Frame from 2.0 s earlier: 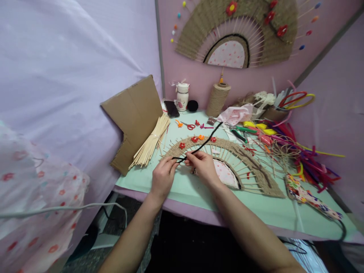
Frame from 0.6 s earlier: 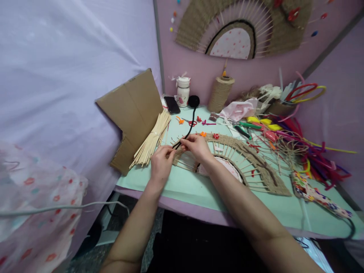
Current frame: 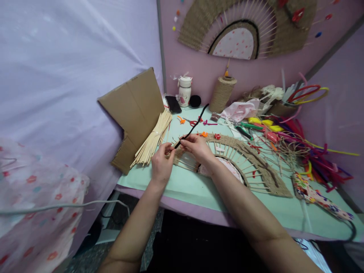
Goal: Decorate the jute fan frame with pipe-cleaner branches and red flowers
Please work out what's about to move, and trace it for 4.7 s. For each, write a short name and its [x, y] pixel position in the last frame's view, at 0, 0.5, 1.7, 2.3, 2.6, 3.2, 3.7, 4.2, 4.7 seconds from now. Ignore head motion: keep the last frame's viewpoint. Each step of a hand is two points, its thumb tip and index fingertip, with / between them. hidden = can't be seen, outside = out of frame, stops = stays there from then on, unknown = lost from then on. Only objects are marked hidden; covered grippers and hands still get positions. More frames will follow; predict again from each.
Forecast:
left hand: [174, 150]/[172, 144] [174, 150]/[174, 146] [171, 150]/[172, 151] [174, 150]/[173, 152] [172, 151]/[172, 152] [176, 152]/[173, 156] [173, 154]/[175, 151] [179, 151]/[177, 145] [177, 148]/[180, 150]
right hand: [179, 141]/[181, 140] [182, 143]/[181, 140] [182, 144]/[183, 141] [182, 144]/[182, 141] [181, 144]/[181, 138] [181, 140]/[184, 139] [180, 140]/[184, 141] [178, 143]/[183, 146] [194, 133]/[197, 126]

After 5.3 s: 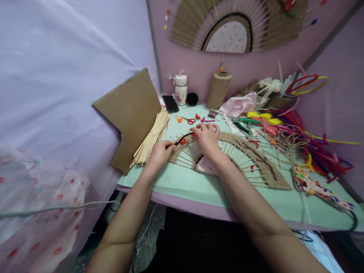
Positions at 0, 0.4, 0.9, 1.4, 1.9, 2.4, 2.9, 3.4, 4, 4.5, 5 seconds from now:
black pipe cleaner: [188, 134] [183, 133] [183, 133] [182, 135] [183, 134] [182, 128] [190, 113] [178, 114] [166, 122] [171, 124] [169, 127]
left hand: [175, 146]/[177, 149] [175, 144]/[176, 144] [176, 144]/[179, 144] [178, 144]/[179, 144] [179, 145]/[180, 144] [174, 138]/[175, 138] [191, 128]/[189, 127] [184, 125]/[181, 127] [170, 131]/[166, 132] [172, 136]/[169, 134] [174, 136]/[168, 134]
right hand: [193, 135]/[190, 131] [187, 131]/[185, 133] [189, 130]/[186, 134] [189, 130]/[186, 132] [188, 130]/[186, 134] [188, 126]/[186, 130] [239, 120]/[242, 117] unknown

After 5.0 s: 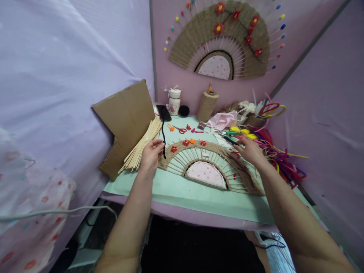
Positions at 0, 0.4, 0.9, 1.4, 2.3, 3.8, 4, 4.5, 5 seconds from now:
black pipe cleaner: [163, 134] [168, 134] [170, 135] [171, 137] [169, 140] [167, 138] [162, 133] stops
floral-patterned glue gun: [278, 191] [278, 191] [278, 191] [278, 191] [274, 182] [175, 160] [177, 156] stops
left hand: [167, 143]/[161, 141] [167, 145]/[164, 143] [164, 148]/[165, 145] [164, 148]/[165, 146] [165, 151]/[165, 148] [164, 150]/[163, 146] [165, 144]/[160, 141] stops
right hand: [234, 145]/[236, 143] [248, 159]/[248, 157] [245, 163]/[244, 161] [293, 187]/[291, 188] [276, 192]/[272, 182] [172, 163]/[174, 170] [172, 160]/[173, 167] stops

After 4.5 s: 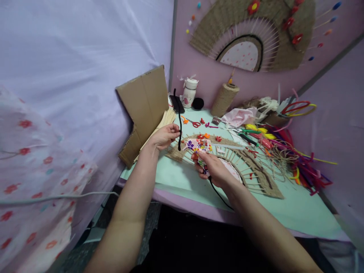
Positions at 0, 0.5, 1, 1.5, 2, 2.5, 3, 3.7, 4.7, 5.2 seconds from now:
black pipe cleaner: [180, 121] [181, 122] [181, 122] [181, 122] [182, 123] [183, 123] [183, 123] [184, 131] [190, 137] [191, 137]
floral-patterned glue gun: [198, 146] [198, 147] [198, 149] [198, 152] [201, 143] [199, 144] [199, 145] hidden [289, 167] [307, 171]
left hand: [183, 135]/[177, 130] [183, 135]/[177, 131] [183, 135]/[177, 131] [183, 135]/[176, 131] [184, 136]/[178, 132] [184, 136]/[178, 132] [184, 136]/[178, 132] [178, 142]/[177, 137] [182, 144]/[183, 141] [180, 144]/[183, 143]
right hand: [195, 151]/[193, 158] [194, 152]/[193, 160] [194, 154]/[194, 164] [193, 157]/[195, 167] [198, 148]/[192, 154] [196, 148]/[193, 157] [196, 149]/[194, 158] unknown

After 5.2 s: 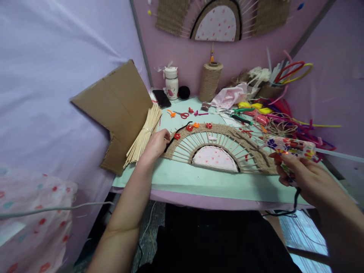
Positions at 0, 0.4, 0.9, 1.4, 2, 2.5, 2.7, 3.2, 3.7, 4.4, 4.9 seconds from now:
black pipe cleaner: [177, 131] [177, 131] [179, 128] [177, 131] [176, 129] [174, 133] [175, 133] [174, 134] [174, 134] [173, 138] [173, 138]
floral-patterned glue gun: [290, 149] [308, 149] [320, 160] [296, 155] [296, 155] hidden hidden hidden hidden hidden hidden
left hand: [167, 141]/[170, 139] [166, 145]/[169, 143] [168, 143]/[172, 145] [166, 143]/[169, 140] [167, 141]/[171, 141] [167, 142]/[173, 140] [168, 141]/[174, 140] [168, 142]/[174, 139] [169, 142]/[175, 139] [164, 146]/[166, 145] [165, 146]/[170, 149]
right hand: [276, 153]/[275, 162] [289, 155]/[290, 168] [309, 168]/[307, 161] unknown

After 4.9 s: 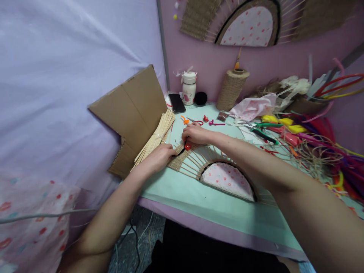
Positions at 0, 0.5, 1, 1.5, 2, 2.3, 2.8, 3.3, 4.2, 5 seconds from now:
black pipe cleaner: [184, 148] [184, 148] [184, 147] [184, 148] [184, 147] [185, 143] [185, 143] [183, 148] [189, 139] [188, 139]
left hand: [174, 156]/[179, 159] [171, 158]/[178, 158] [176, 152]/[184, 144] [172, 153]/[178, 143] [173, 153]/[179, 147] [178, 150]/[185, 144] [180, 150]/[186, 141] [179, 147]/[184, 143] [181, 141]/[184, 141] [182, 145]/[186, 145]
right hand: [187, 139]/[185, 143] [187, 139]/[185, 143] [188, 139]/[185, 142] [188, 139]/[185, 143] [188, 139]/[185, 142] [188, 139]/[186, 143] [187, 139]/[187, 143] [188, 142]/[187, 144] [208, 130]/[205, 132] [196, 135]/[193, 136]

